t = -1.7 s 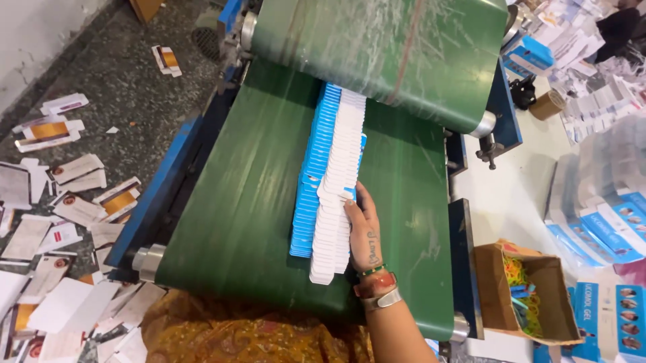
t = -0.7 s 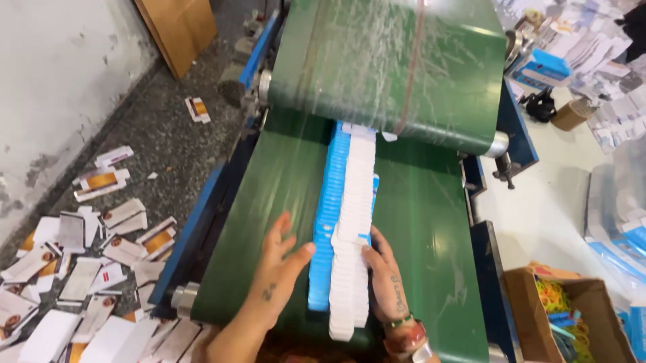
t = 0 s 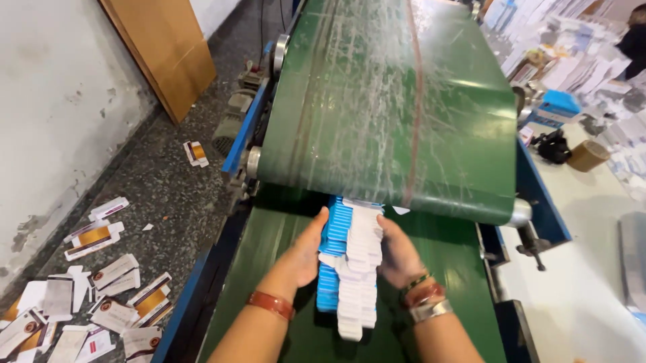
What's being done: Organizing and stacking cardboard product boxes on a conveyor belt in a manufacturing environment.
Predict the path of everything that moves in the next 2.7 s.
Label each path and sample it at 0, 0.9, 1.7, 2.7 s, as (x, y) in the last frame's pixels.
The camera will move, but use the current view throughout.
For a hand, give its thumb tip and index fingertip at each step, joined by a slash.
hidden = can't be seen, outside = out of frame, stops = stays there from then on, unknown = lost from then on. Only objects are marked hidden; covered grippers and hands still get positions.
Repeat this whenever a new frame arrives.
thick stack of blue and white flat cartons: (349, 260) (350, 297) outside outside
left hand: (328, 212)/(351, 222) (341, 231)/(324, 223) outside/(321, 346) outside/(372, 316)
right hand: (379, 217)/(354, 220) (366, 237)/(373, 238) outside (455, 347)/(457, 314)

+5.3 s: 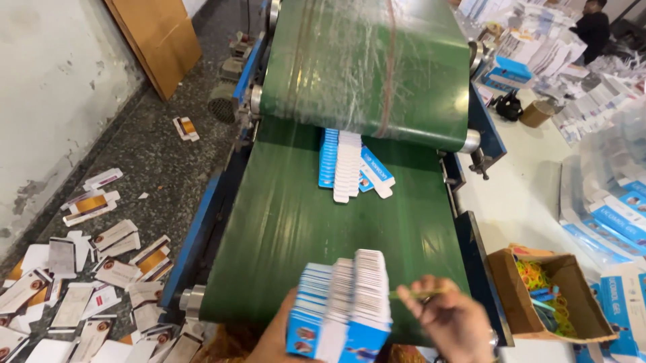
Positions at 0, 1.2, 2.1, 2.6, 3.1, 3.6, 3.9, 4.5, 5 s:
thick stack of blue and white flat cartons: hidden (307, 266) (331, 282) (446, 275) (548, 209) (532, 208) stops
thinner stack of blue and white flat cartons: (340, 163) (340, 163) (340, 163) (340, 163) (340, 163) (340, 163) (347, 195) (346, 201) (342, 204)
single blue and white flat carton: (374, 171) (374, 171) (374, 171) (374, 171) (374, 171) (383, 214) (366, 232) hidden hidden
right hand: (440, 293)/(443, 299) (426, 339)/(413, 302) (356, 326)/(380, 243) (475, 313)/(490, 264) (545, 212)/(601, 219) (384, 219)/(392, 201) (368, 239)/(371, 218) (365, 229)/(349, 223) (349, 232)/(343, 225)

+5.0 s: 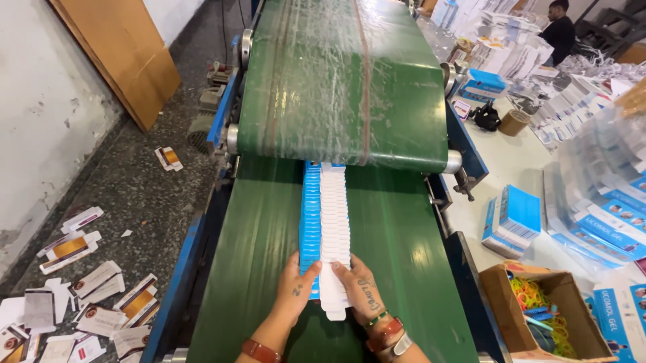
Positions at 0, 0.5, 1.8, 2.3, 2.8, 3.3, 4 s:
thinner stack of blue and white flat cartons: (325, 237) (325, 239) (327, 243) (327, 243) (332, 207) (336, 214) (401, 228)
left hand: (318, 262)/(317, 251) (317, 266)/(312, 250) (319, 286)/(311, 260) (320, 254)/(310, 244) (309, 175)/(324, 180) (319, 186)/(319, 191) (376, 276)/(355, 223)
right hand: (335, 262)/(330, 254) (338, 284)/(334, 263) outside (357, 262)/(342, 257) (352, 170)/(331, 183) (346, 189)/(343, 195) (401, 291)/(413, 233)

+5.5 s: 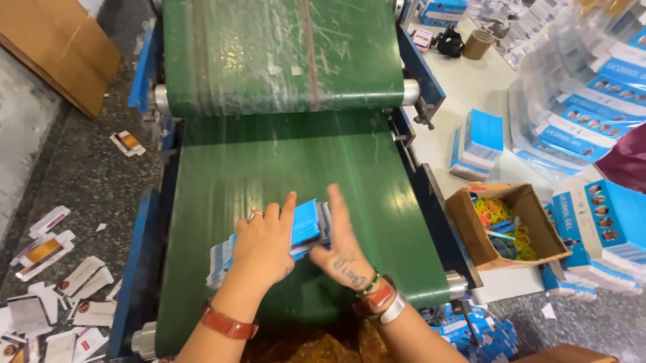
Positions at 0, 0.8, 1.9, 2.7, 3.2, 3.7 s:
thinner stack of blue and white flat cartons: (275, 240) (286, 239) (234, 298) (275, 311) (314, 309) (315, 316)
yellow-green rubber band: hidden hidden hidden (537, 206) (465, 235) (386, 267)
left hand: (282, 255)/(289, 193) (282, 263)/(273, 234) (220, 335)/(226, 293) (250, 339)/(270, 301) (294, 341)/(322, 303) outside/(298, 324)
right hand: (315, 253)/(330, 190) (492, 227)/(478, 217) (522, 212)/(516, 216) (531, 204)/(531, 205) (335, 311)/(334, 307) (401, 254)/(400, 254)

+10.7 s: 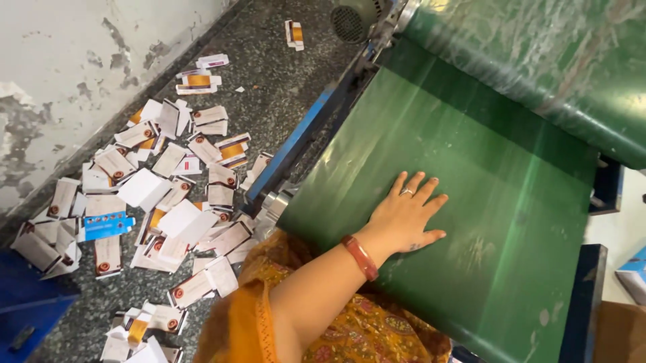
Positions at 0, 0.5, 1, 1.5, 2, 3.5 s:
left hand: (441, 235)/(443, 194) (438, 240)/(441, 201) (425, 257)/(432, 220) (442, 234)/(448, 189) (452, 213)/(456, 170) (437, 223)/(445, 193)

